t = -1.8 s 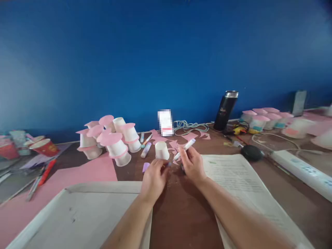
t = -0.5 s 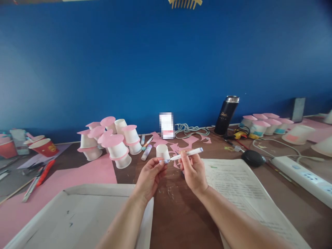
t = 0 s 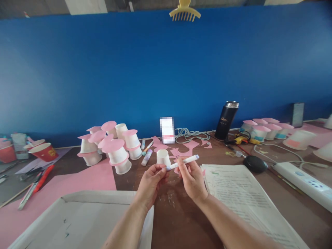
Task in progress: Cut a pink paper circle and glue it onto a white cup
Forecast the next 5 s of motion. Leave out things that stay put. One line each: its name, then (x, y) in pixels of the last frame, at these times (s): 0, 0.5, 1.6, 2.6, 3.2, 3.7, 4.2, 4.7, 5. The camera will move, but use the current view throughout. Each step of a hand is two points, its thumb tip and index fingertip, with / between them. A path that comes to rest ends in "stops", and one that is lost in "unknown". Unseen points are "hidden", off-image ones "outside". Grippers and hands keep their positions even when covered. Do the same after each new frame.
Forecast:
white marker pen: (184, 162) (179, 159) (210, 161) stops
white cardboard tray: (86, 223) (86, 223) (86, 223) outside outside outside (171, 233) stops
purple and white glue stick: (147, 157) (147, 157) (147, 157) (147, 157) (147, 157) (147, 157) (149, 153) (173, 160) (181, 157)
left hand: (166, 168)/(165, 168) (170, 171)/(169, 172) (166, 174)/(170, 166) outside outside (165, 228)/(167, 207) (151, 155)/(149, 157) (173, 167)/(171, 160) (156, 157)/(150, 156)
right hand: (179, 160)/(177, 165) (176, 159)/(175, 165) (191, 150)/(186, 151) (203, 148)/(204, 149) (196, 150)/(196, 150) (194, 150)/(192, 150) (190, 151)/(188, 155) (181, 164)/(175, 159) (186, 154)/(183, 157)

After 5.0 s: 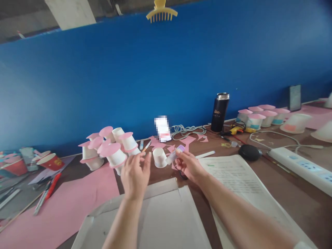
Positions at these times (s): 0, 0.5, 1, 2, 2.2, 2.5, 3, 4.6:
purple and white glue stick: (175, 154) (176, 154) (173, 155) (171, 158) (171, 157) (171, 157) (171, 159) hidden
purple glue stick cap: (147, 173) (148, 171) (161, 166) (161, 167) (161, 167) (161, 167) (161, 168) hidden
pink paper sheet: (65, 206) (65, 206) (65, 206) (65, 206) (65, 206) (65, 206) (65, 206) (52, 220)
left hand: (150, 157)/(145, 156) (150, 171)/(147, 171) (163, 168)/(162, 163) (163, 170)/(163, 165) (164, 170)/(163, 165) (163, 170)/(162, 166) (163, 170)/(162, 168) (92, 209)/(87, 198)
right hand: (178, 151)/(176, 154) (178, 151)/(178, 154) (176, 153)/(173, 153) (172, 156)/(170, 153) (172, 156)/(170, 152) (171, 157)/(169, 155) (167, 161)/(168, 162) unknown

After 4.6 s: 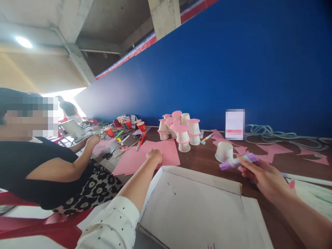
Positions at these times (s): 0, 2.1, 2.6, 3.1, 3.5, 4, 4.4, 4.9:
purple and white glue stick: hidden hidden hidden hidden (291, 149) (269, 152) (258, 158) (263, 157)
purple glue stick cap: hidden hidden hidden hidden (264, 151) (251, 157) (243, 164) (247, 159)
pink paper sheet: (148, 156) (243, 173) (230, 163) (227, 162) (225, 160) (224, 160) (224, 166) (231, 166)
left hand: (163, 163)/(160, 155) (263, 215)/(262, 218) (280, 197)/(277, 197) (286, 205)/(275, 182) (247, 181)/(257, 178) (255, 191)/(258, 172) (297, 222)/(269, 196) (227, 139)/(224, 139)

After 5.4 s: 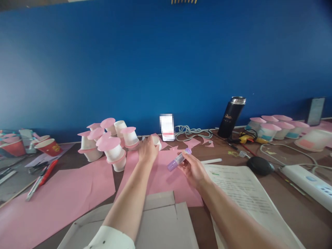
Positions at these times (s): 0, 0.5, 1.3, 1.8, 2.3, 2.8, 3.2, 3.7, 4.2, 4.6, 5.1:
white cardboard tray: (143, 227) (143, 227) (125, 231) (113, 227) stops
purple and white glue stick: (181, 158) (180, 158) (176, 163) (201, 148) (195, 151) (188, 154) (204, 148) (199, 144) (212, 146) (211, 153) (196, 161)
purple glue stick cap: (172, 165) (171, 166) (167, 172) (190, 151) (184, 155) (179, 158) (193, 149) (187, 147) (203, 144) (206, 151) (192, 168)
pink paper sheet: (159, 178) (159, 178) (159, 178) (159, 178) (155, 175) (152, 177) (159, 178) stops
left hand: (157, 144)/(152, 137) (157, 132)/(155, 129) (153, 226)/(159, 210) (172, 187)/(173, 185) (186, 186)/(188, 181) (180, 174)/(175, 165) (177, 174)/(179, 167) (188, 185)/(182, 171) (188, 184)/(182, 172) stops
right hand: (184, 152)/(182, 154) (184, 152)/(180, 153) (180, 156)/(177, 156) (205, 143)/(204, 146) (198, 145)/(197, 148) (192, 148)/(191, 152) (208, 143)/(208, 146) (201, 136)/(202, 141) (218, 141)/(218, 145) (216, 148)/(215, 151) (200, 153)/(197, 153)

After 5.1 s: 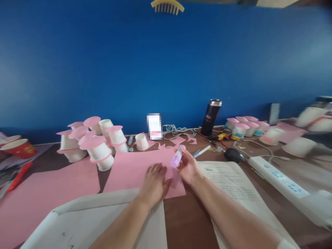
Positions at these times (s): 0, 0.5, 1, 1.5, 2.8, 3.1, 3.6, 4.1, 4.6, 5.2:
purple and white glue stick: (178, 156) (179, 154) (176, 152) (175, 153) (175, 157) (173, 156) (172, 155) (186, 146) (178, 151) (178, 151)
purple glue stick cap: (175, 163) (173, 160) (170, 159) (166, 159) (169, 167) (168, 166) (168, 169) (187, 155) (182, 156) (182, 156)
left hand: (170, 179)/(168, 169) (167, 175)/(169, 168) (164, 174)/(169, 170) (161, 166)/(161, 155) (172, 170)/(166, 172) (174, 171)/(166, 172) (173, 170)/(166, 171) (169, 169)/(167, 174) (167, 171)/(167, 176) (167, 172)/(166, 177)
right hand: (182, 148)/(179, 149) (181, 148)/(178, 148) (178, 151)/(177, 149) (176, 153)/(176, 152) (173, 156)/(171, 160) (171, 157)/(167, 159) (168, 161)/(168, 164) (183, 152)/(188, 146) (188, 148)/(195, 141) (194, 152)/(198, 153)

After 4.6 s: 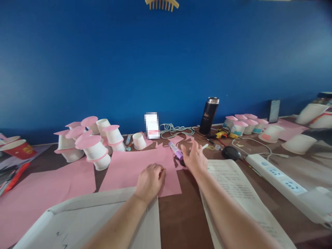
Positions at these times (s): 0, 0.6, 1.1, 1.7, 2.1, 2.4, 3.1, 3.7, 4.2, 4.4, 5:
white marker pen: (204, 147) (198, 152) (203, 149) (194, 140) (187, 137) (183, 137) (177, 142) (174, 144) (172, 145) (170, 144) (158, 154)
purple and white glue stick: (175, 150) (175, 150) (154, 155) (158, 150) (170, 143) stops
purple glue stick cap: (179, 155) (179, 155) (158, 165) (162, 157) (175, 147) stops
white paper cup: (139, 141) (139, 141) (139, 141) (139, 141) (139, 139) (139, 139) (165, 177) (169, 178) (168, 178) stops
left hand: (163, 170)/(164, 174) (163, 170)/(162, 176) (160, 168)/(160, 164) (163, 159)/(166, 157) (144, 140)/(134, 130) (144, 139)/(132, 131) (169, 183)/(161, 160) (174, 186)/(167, 163) (173, 185)/(166, 162) (170, 182)/(161, 159) (146, 164)/(144, 154)
right hand: (185, 146)/(192, 140) (191, 150)/(196, 152) (193, 152)/(196, 153) (192, 149)/(194, 142) (187, 149)/(188, 141) (184, 151)/(184, 141) (181, 153)/(180, 145) (180, 154)/(178, 148) (179, 154)/(176, 149) (177, 154)/(174, 150) (176, 151)/(174, 155)

